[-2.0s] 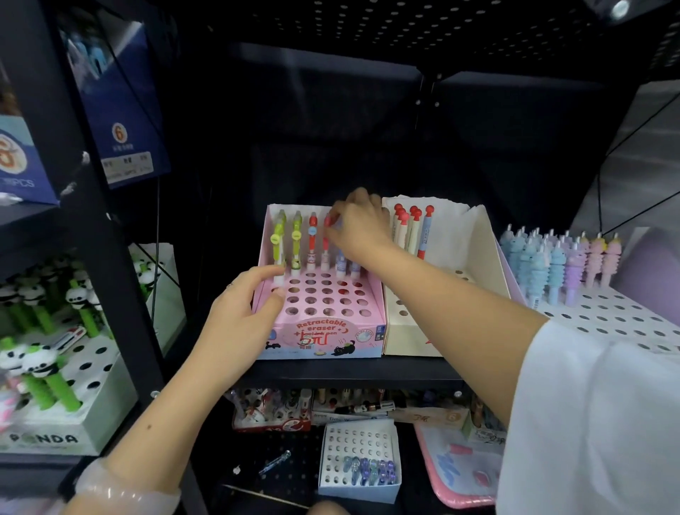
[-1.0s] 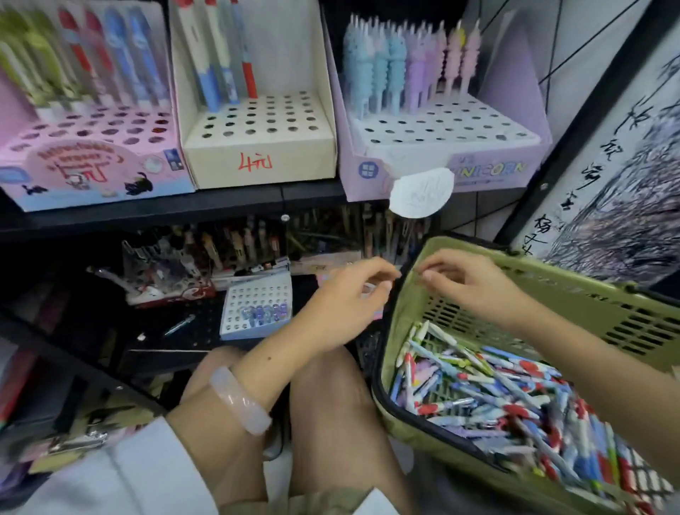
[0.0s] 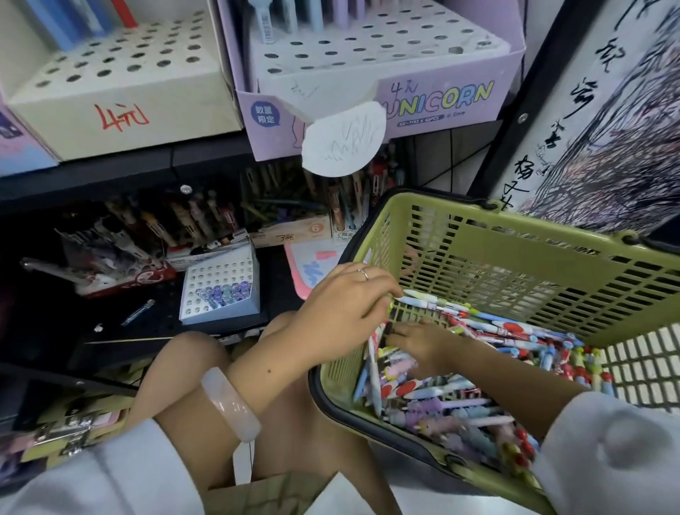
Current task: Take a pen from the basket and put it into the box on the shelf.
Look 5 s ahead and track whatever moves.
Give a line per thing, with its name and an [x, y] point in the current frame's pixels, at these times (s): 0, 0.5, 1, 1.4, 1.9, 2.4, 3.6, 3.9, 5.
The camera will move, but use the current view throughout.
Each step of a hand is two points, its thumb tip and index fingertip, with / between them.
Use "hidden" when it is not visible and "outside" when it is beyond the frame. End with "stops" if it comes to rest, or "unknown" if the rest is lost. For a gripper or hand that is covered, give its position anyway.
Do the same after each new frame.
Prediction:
pink unicorn pen: hidden [442, 297] [361, 223] [144, 210] outside outside outside outside outside
blue unicorn pen: hidden [469, 347] [355, 295] [190, 297] [44, 241] outside outside outside outside
purple unicorn pen: hidden hidden [340, 224] hidden hidden hidden outside outside outside
green and white pen: hidden hidden [357, 176] [170, 144] [49, 115] outside outside stops
green and white pen: hidden hidden [379, 330] [196, 318] [50, 231] outside outside outside outside
left hand: [386, 290]/[398, 289] [388, 288]/[403, 287] [390, 295]/[357, 210] [209, 243]/[214, 218] [20, 173]/[65, 165] outside outside outside outside
right hand: [403, 370]/[381, 333] [438, 320]/[446, 316] [327, 232]/[330, 228] [99, 160]/[141, 184] [11, 16]/[0, 43] outside outside outside outside

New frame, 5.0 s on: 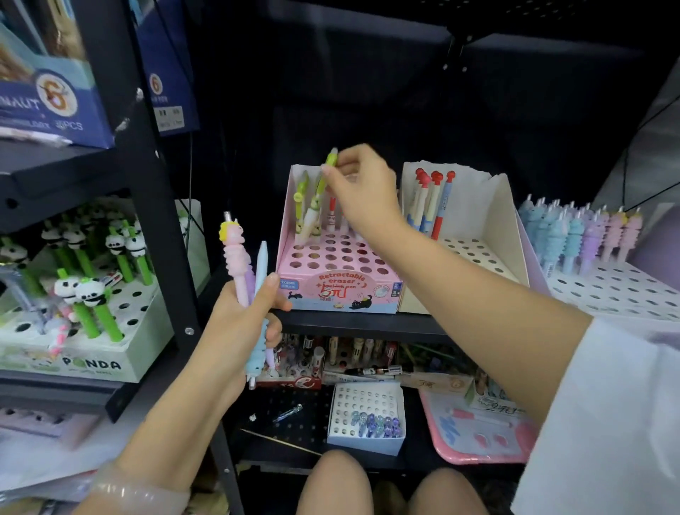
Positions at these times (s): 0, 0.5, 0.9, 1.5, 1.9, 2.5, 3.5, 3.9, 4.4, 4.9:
pink unicorn pen: [238, 274] [227, 266] [235, 245] [358, 257] [508, 259] [523, 269] [572, 263] [560, 241] [557, 257] [559, 254]
blue unicorn pen: [258, 316] [252, 309] [285, 275] [455, 243] [561, 240] [593, 229] [578, 243] [572, 249] stops
purple unicorn pen: [258, 297] [248, 293] [259, 255] [364, 281] [495, 291] [511, 297] [558, 290] [643, 230] [630, 236] [607, 247]
green and white pen: [317, 198] [300, 216] stops
left hand: [273, 272]/[275, 289] [247, 258]/[263, 279] [273, 246]/[279, 240] [386, 259]/[392, 276] [525, 274]/[528, 292] [523, 275]/[541, 279] [567, 273]/[579, 273] [545, 256]/[556, 255] [535, 267]/[549, 275] [541, 267]/[552, 270]
right hand: [325, 162]/[332, 160] [298, 211]/[310, 215] [280, 304]/[296, 279] [505, 208]/[511, 202] [567, 233]/[557, 237] [600, 218]/[612, 220] [581, 241]/[579, 259] [678, 193]/[670, 206] [644, 207]/[647, 213] [625, 230]/[628, 233]

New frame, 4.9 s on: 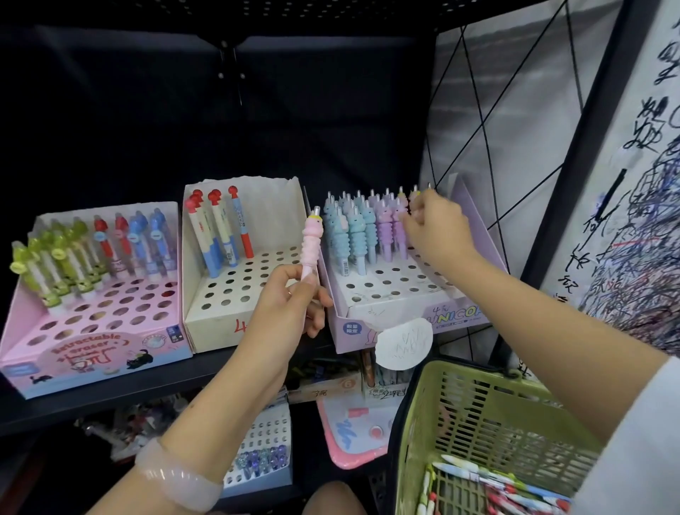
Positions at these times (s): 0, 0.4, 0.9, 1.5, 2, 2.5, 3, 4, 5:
pink unicorn pen: [309, 258] [346, 238] [426, 205] [416, 211] [411, 224] [411, 224] hidden hidden hidden
left hand: [310, 272]/[318, 273] [331, 261]/[347, 252] [333, 262]/[338, 239] [337, 270]/[345, 249] [345, 270]/[353, 247] [448, 423]/[461, 411] [460, 473]/[464, 458] [451, 465]/[463, 464] [447, 464]/[463, 466]
right hand: [405, 210]/[412, 211] [355, 194]/[348, 208] [434, 169]/[437, 175] [418, 188]/[420, 188] [413, 218]/[413, 211] [472, 396]/[461, 399] outside outside outside

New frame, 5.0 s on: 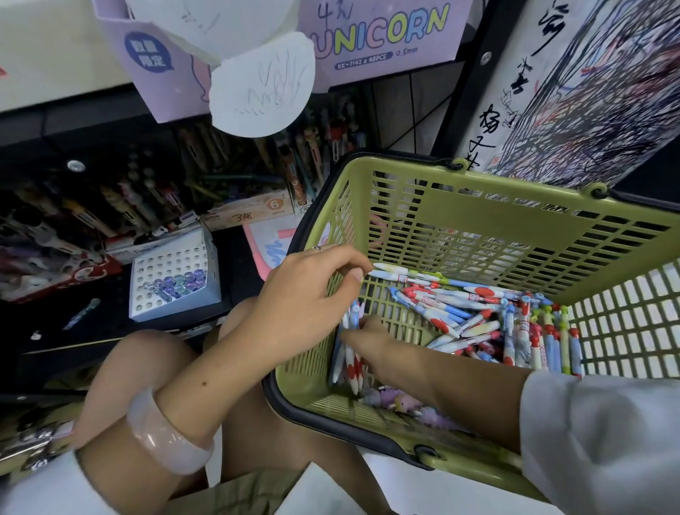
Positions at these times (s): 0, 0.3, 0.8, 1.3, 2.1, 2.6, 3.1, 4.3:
blue pen with red grip: hidden hidden [353, 351] [417, 276] [47, 171] outside outside outside
blue and clear pen: hidden hidden hidden [418, 257] [151, 102] outside outside hidden
purple unicorn pen: hidden hidden hidden [388, 307] outside outside hidden hidden
red and clear pen: hidden hidden hidden [409, 280] outside outside outside outside
white and blue pen with red ball top: hidden hidden hidden [398, 273] outside outside hidden outside
left hand: [355, 268]/[374, 268] [355, 267]/[374, 268] [355, 266]/[372, 267] [359, 256]/[377, 254] [91, 214]/[96, 229] outside outside outside
right hand: [340, 331]/[357, 325] [341, 330]/[353, 330] [329, 328]/[334, 328] [387, 258]/[386, 263] outside outside unknown

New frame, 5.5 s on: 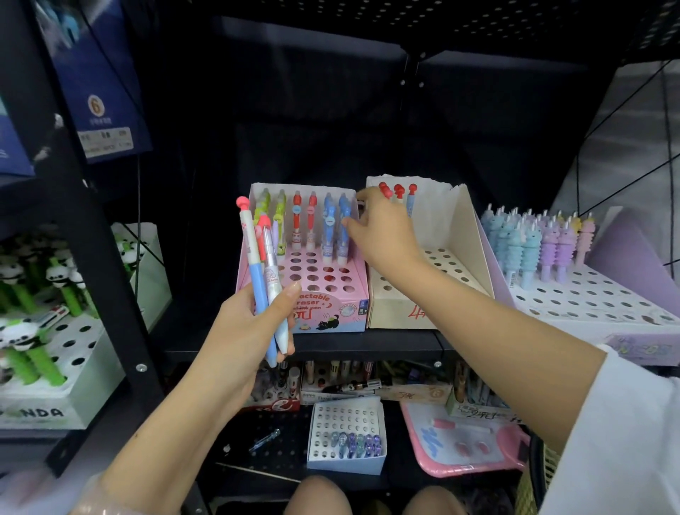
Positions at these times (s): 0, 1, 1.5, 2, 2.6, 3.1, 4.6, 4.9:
purple unicorn pen: [276, 260] [389, 235] [442, 278] [526, 268] [588, 240] [559, 261] stops
red and clear pen: [273, 281] [297, 259] [412, 236] [502, 241] [501, 252] [491, 254] [300, 223] [297, 224]
white and blue pen with red ball top: [257, 278] [321, 324] [429, 304] [517, 310] [516, 312] [500, 315] [248, 303] [260, 302]
left hand: [296, 284]/[289, 310] [318, 270]/[319, 283] [441, 250]/[437, 266] [519, 255]/[523, 283] [501, 255]/[515, 274] [489, 261]/[508, 271] [251, 245]/[277, 246] [270, 255]/[284, 263]
right hand: [346, 208]/[352, 190] [423, 214]/[412, 220] [453, 287]/[457, 290] [558, 221]/[544, 230] [606, 201]/[609, 206] [562, 243]/[572, 243] [301, 197]/[310, 192] [294, 205]/[307, 198]

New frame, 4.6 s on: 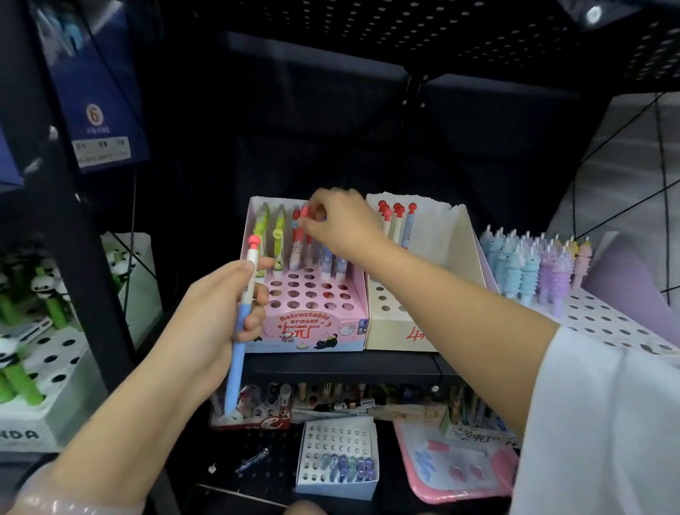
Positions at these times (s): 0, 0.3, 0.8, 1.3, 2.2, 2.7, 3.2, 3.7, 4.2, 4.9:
white and blue pen with red ball top: [242, 324] [256, 324] [302, 308] [443, 224] [419, 255] stops
bunch of red, white and blue pens: hidden hidden hidden hidden hidden outside outside outside outside [572, 453]
left hand: [248, 261]/[275, 263] [268, 273]/[281, 282] [309, 258]/[310, 263] [361, 275]/[370, 255] [561, 428]/[590, 421] outside outside outside outside [552, 484]/[558, 509]
right hand: [300, 213]/[309, 208] [293, 220]/[306, 213] [309, 247]/[306, 276] [449, 193]/[447, 207] [591, 362]/[581, 368] outside outside outside [644, 493]/[645, 508] [599, 421]/[532, 420]

